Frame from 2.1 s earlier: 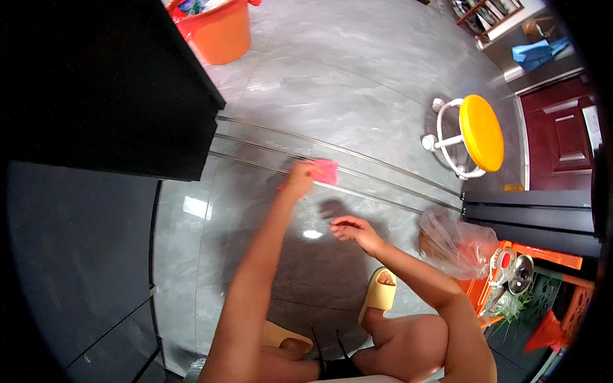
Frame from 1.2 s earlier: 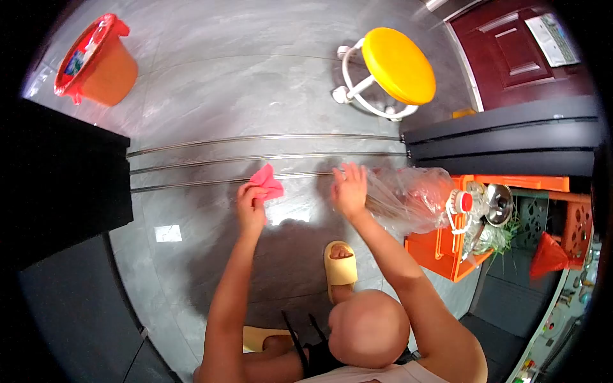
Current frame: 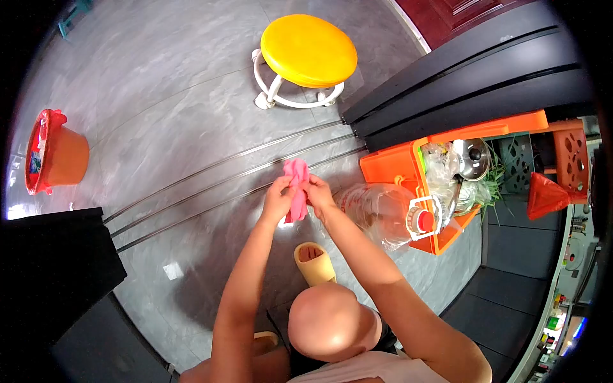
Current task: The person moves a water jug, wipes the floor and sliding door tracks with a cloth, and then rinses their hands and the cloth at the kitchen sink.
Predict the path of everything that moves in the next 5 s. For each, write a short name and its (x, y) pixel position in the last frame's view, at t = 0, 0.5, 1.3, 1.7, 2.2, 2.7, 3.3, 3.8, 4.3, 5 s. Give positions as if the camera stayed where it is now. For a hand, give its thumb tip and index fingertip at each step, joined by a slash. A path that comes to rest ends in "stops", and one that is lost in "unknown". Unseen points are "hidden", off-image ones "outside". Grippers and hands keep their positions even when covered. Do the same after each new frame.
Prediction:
pink cloth: (297, 189) (353, 137) (276, 174) (224, 199) (331, 162) (212, 214) (200, 219) (180, 216) (197, 215) (225, 214)
left hand: (295, 187)/(292, 175) (248, 205)/(249, 198) (215, 226)/(216, 219) (197, 232)/(198, 225) (190, 240)/(191, 233) (192, 241)/(192, 235) (187, 266)/(188, 261) (188, 276)/(186, 270) (187, 266)/(187, 260) (193, 263)/(193, 256)
right hand: (301, 180)/(299, 176) (353, 137)/(356, 134) (270, 182)/(274, 167) (236, 199)/(225, 190) (321, 171)/(325, 166) (226, 222)/(217, 218) (204, 209)/(195, 210) (183, 207)/(175, 213) (210, 207)/(198, 214) (228, 209)/(221, 208)

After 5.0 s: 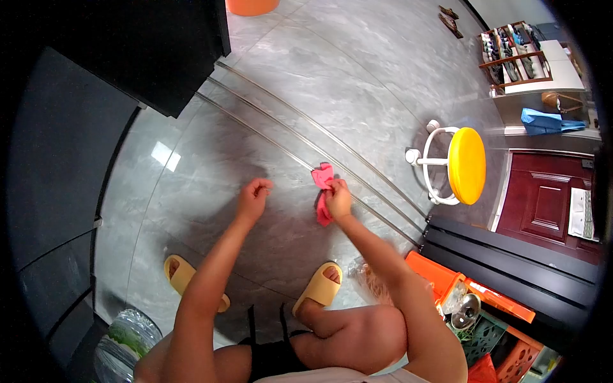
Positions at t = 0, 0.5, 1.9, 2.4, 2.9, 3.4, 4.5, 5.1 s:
pink cloth: (324, 189) (299, 176) (264, 148) (287, 176) (286, 183) (287, 191) (294, 190) (257, 221)
left hand: (262, 188)/(270, 185) (243, 187)/(249, 183) (228, 191)/(231, 185) (272, 179)/(278, 168) (275, 192)/(282, 176) (273, 206)/(273, 184) (216, 227)/(209, 208) (211, 232)/(204, 212)
right hand: (331, 188)/(328, 182) (305, 175)/(302, 165) (274, 147)/(258, 143) (288, 188)/(277, 175) (296, 192)/(290, 178) (277, 202)/(290, 183) (296, 191)/(295, 179) (271, 219)/(254, 216)

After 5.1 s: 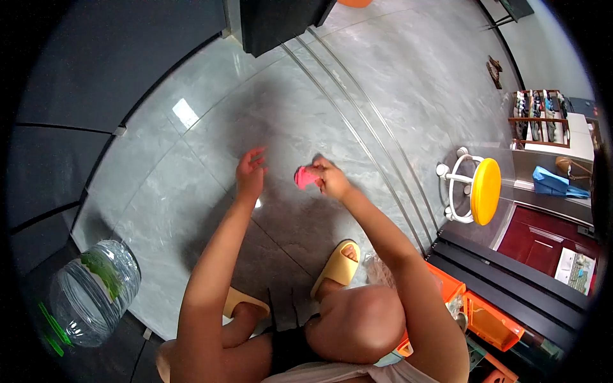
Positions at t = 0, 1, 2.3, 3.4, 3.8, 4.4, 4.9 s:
pink cloth: (306, 177) (422, 212) (417, 201) (335, 50) (306, 38) (323, 56) (327, 59)
left hand: (259, 171)/(260, 149) (315, 162)/(322, 145) (345, 160)/(355, 147) (294, 109)/(297, 91) stops
right hand: (319, 179)/(306, 171) (422, 213)/(424, 209) (416, 203)/(419, 195) (339, 53)/(333, 44) (310, 37)/(309, 34) (324, 50)/(315, 50) (335, 64)/(324, 58)

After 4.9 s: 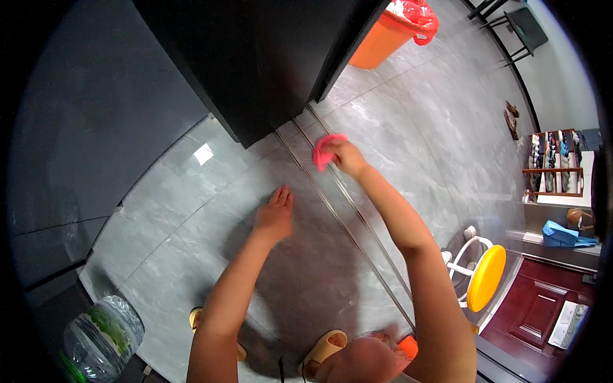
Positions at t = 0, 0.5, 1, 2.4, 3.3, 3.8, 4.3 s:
pink cloth: (326, 151) (324, 150) (374, 221) (389, 235) (401, 264) (388, 241) (384, 248)
left hand: (285, 217)/(289, 193) (286, 224)/(290, 194) (277, 220)/(291, 194) (312, 247)/(330, 238) (320, 262)/(337, 258) (321, 262)/(337, 258) (325, 265)/(341, 261)
right hand: (335, 157)/(322, 151) (334, 154)/(323, 145) (383, 224)/(372, 217) (390, 242)/(385, 233) (403, 266)/(405, 252) (391, 248)/(388, 235) (389, 245)/(387, 246)

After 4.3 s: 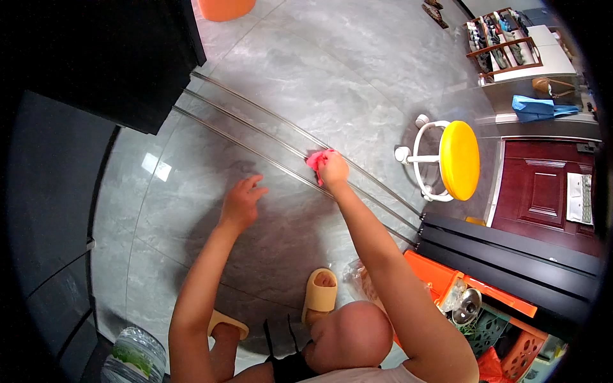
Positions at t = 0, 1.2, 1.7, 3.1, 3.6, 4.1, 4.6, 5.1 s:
pink cloth: (318, 164) (332, 203) (324, 200) (348, 186) (387, 214) (354, 195) (336, 177) (309, 161)
left hand: (250, 199)/(264, 189) (317, 198)/(320, 192) (326, 209)/(319, 191) (275, 205)/(283, 190) (269, 202)/(278, 189) (269, 206)/(279, 193) (266, 206)/(275, 193) (252, 204)/(260, 192)
right hand: (322, 158)/(322, 161) (339, 193)/(331, 184) (327, 201)/(324, 193) (348, 184)/(345, 186) (384, 212)/(389, 204) (352, 198)/(354, 191) (338, 185)/(338, 173) (317, 170)/(305, 159)

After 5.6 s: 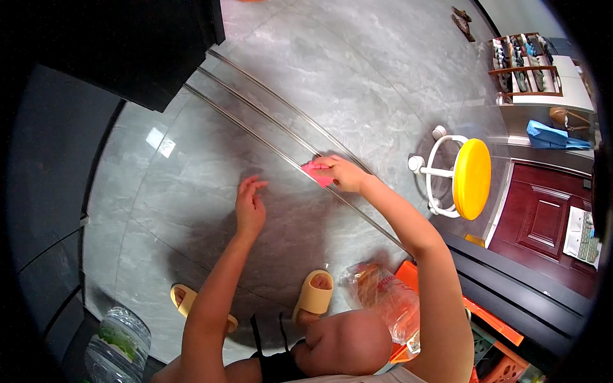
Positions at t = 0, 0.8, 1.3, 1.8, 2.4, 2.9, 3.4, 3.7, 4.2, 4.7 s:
pink cloth: (317, 173) (359, 222) (367, 212) (336, 234) (363, 217) (352, 193) (352, 196) (322, 184) (390, 218) (369, 208)
left hand: (254, 198)/(264, 184) (273, 205)/(287, 194) (271, 209)/(286, 195) (334, 236)/(336, 220) (341, 241)/(347, 226) (292, 210)/(300, 203) (281, 212)/(288, 205) (281, 214)/(288, 208) (280, 212)/(288, 208) (279, 208)/(287, 205)
right hand: (332, 180)/(312, 174) (361, 226)/(352, 220) (372, 207)/(365, 202) (340, 224)/(327, 221) (361, 214)/(360, 212) (348, 196)/(357, 192) (350, 202)/(354, 203) (326, 186)/(324, 177) (387, 219)/(391, 220) (368, 214)/(371, 212)

